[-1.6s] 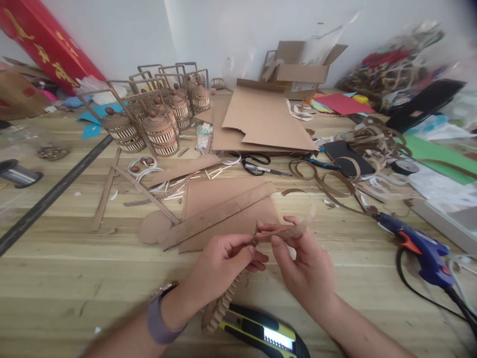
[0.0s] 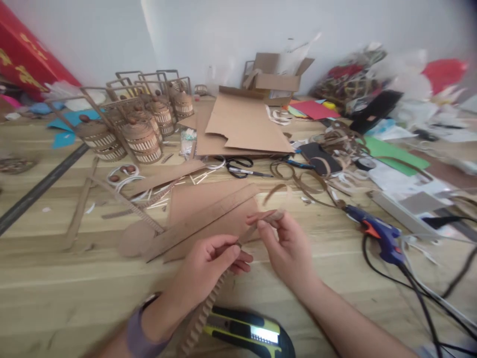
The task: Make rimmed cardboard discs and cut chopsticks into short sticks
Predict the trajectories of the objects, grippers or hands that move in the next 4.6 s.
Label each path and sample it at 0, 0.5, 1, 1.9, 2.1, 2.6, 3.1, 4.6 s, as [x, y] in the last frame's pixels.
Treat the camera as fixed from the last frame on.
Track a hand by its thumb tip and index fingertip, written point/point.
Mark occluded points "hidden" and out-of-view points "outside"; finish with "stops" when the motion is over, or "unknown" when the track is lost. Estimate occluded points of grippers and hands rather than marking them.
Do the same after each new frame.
corrugated cardboard strip: [205, 310] [215, 296] [209, 339] [236, 260] [234, 266] [234, 257] [231, 260] [227, 261]
thin curled brown paper strip: [276, 215] [382, 161] hidden hidden hidden hidden hidden hidden
cardboard disc: [136, 239] [136, 239] [136, 239] [136, 233] [116, 235] [230, 253] [239, 250] [231, 251]
left hand: [244, 246]/[246, 246] [246, 248]/[241, 245] [255, 251]/[238, 257] [137, 234]/[128, 230] [108, 233]/[103, 238] [211, 261]/[216, 261] [221, 257]/[230, 252] [216, 258]/[231, 253]
right hand: [262, 217]/[256, 220] [358, 176]/[355, 175] [243, 245]/[243, 257] [278, 217]/[275, 222] [272, 228]/[272, 228] [265, 244]/[265, 241] [265, 247]/[261, 245] [234, 252]/[232, 254]

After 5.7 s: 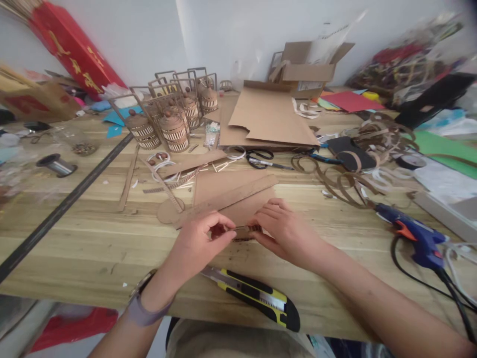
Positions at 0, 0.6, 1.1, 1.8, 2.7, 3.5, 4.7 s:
corrugated cardboard strip: [241, 238] [250, 229] [237, 231] [274, 242] [211, 177] [162, 173] [162, 173]
cardboard disc: [241, 230] [248, 225] [230, 216] [209, 198] stops
flat narrow cardboard strip: [129, 179] [129, 179] [129, 179] [129, 179] [129, 179] [129, 179] [111, 176]
left hand: [231, 231]/[233, 231] [241, 228]/[245, 229] [219, 207]/[224, 203] [177, 186]/[182, 190] [209, 206]/[218, 209] [219, 231]/[222, 212] [118, 195]/[121, 200]
right hand: [249, 228]/[249, 231] [249, 229]/[250, 232] [258, 203]/[261, 203] [279, 194]/[278, 202] [263, 173]/[259, 179] [254, 207]/[250, 195] [257, 209]/[253, 197]

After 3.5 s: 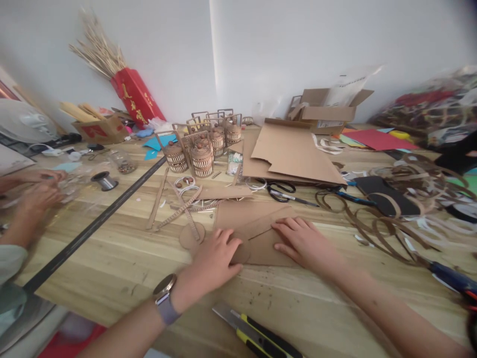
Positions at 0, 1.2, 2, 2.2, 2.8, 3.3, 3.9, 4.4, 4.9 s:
clear plastic ruler: [252, 230] [243, 237] [243, 237] [242, 239] [250, 247] [254, 251] [254, 250] stops
flat narrow cardboard strip: [158, 198] [146, 196] [188, 178] [186, 172] [188, 201] [199, 193] [198, 188] [158, 196] [162, 216]
left hand: [238, 266]/[241, 244] [148, 214]/[150, 218] [179, 209]/[178, 213] [173, 201]/[169, 193] [226, 261]/[226, 237] [192, 210]/[189, 206] [179, 215]/[177, 216] [155, 220]/[149, 224] [221, 262]/[224, 248]
right hand: [275, 244]/[271, 229] [279, 246]/[274, 232] [273, 233]/[267, 219] [272, 232]/[268, 222] [293, 252]/[289, 242] [301, 254]/[294, 242] stops

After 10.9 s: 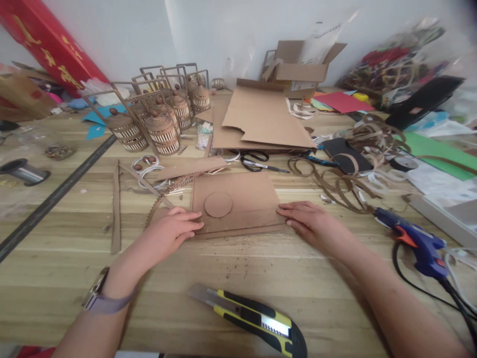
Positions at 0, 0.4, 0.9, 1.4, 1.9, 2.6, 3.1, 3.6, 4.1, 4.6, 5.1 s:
clear plastic ruler: [237, 221] [237, 220] [236, 221] [239, 222] [247, 223] [261, 222] [249, 223] [242, 223] stops
clear pen with black grip: [268, 167] [268, 167] [268, 167] [268, 167] [268, 167] [266, 166] [354, 178] [286, 235] [276, 235] [313, 228] [343, 229]
left hand: [190, 230]/[205, 226] [190, 230]/[205, 227] [192, 230]/[205, 227] [194, 224]/[203, 236] [228, 213]/[241, 219] [235, 216]/[241, 227] [223, 216]/[239, 229] [217, 214]/[249, 233] [219, 215]/[247, 237] [218, 214]/[237, 233] [210, 213]/[237, 233]
right hand: [288, 218]/[274, 213] [288, 220]/[274, 215] [288, 220]/[274, 215] [287, 220]/[275, 215] [288, 221]/[275, 215] [278, 172]/[277, 170] [303, 184]/[305, 185] [252, 235]/[250, 236] [244, 232]/[241, 233] [280, 226]/[278, 228] [296, 224]/[296, 225]

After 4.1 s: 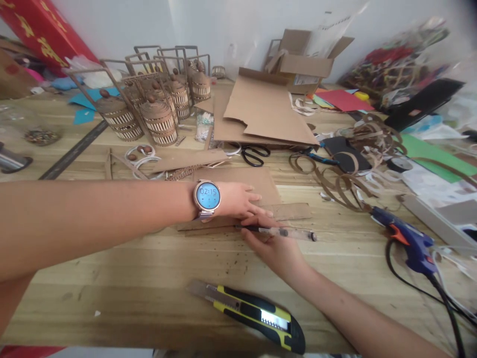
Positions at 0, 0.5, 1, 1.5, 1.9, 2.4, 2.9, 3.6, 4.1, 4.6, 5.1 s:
clear pen with black grip: [279, 232] [317, 225] [350, 228] [279, 238] [305, 231] [360, 237] [233, 237] [222, 244] [214, 246] [216, 246] [267, 240]
left hand: [218, 209]/[246, 232] [218, 209]/[237, 228] [209, 207]/[236, 228] [212, 208]/[252, 227] [209, 210]/[243, 223] [213, 207]/[239, 226] [224, 210]/[237, 227] [221, 206]/[235, 224] [216, 205]/[236, 224] [216, 204]/[234, 225] [221, 207]/[244, 228]
right hand: [245, 228]/[242, 228] [281, 223]/[278, 224] [298, 221]/[297, 222] [248, 233]/[241, 231] [271, 227]/[266, 226] [305, 224]/[306, 224] [211, 236]/[202, 235] [203, 241]/[192, 240] [200, 241]/[190, 241] [200, 243]/[190, 241] [240, 234]/[236, 235]

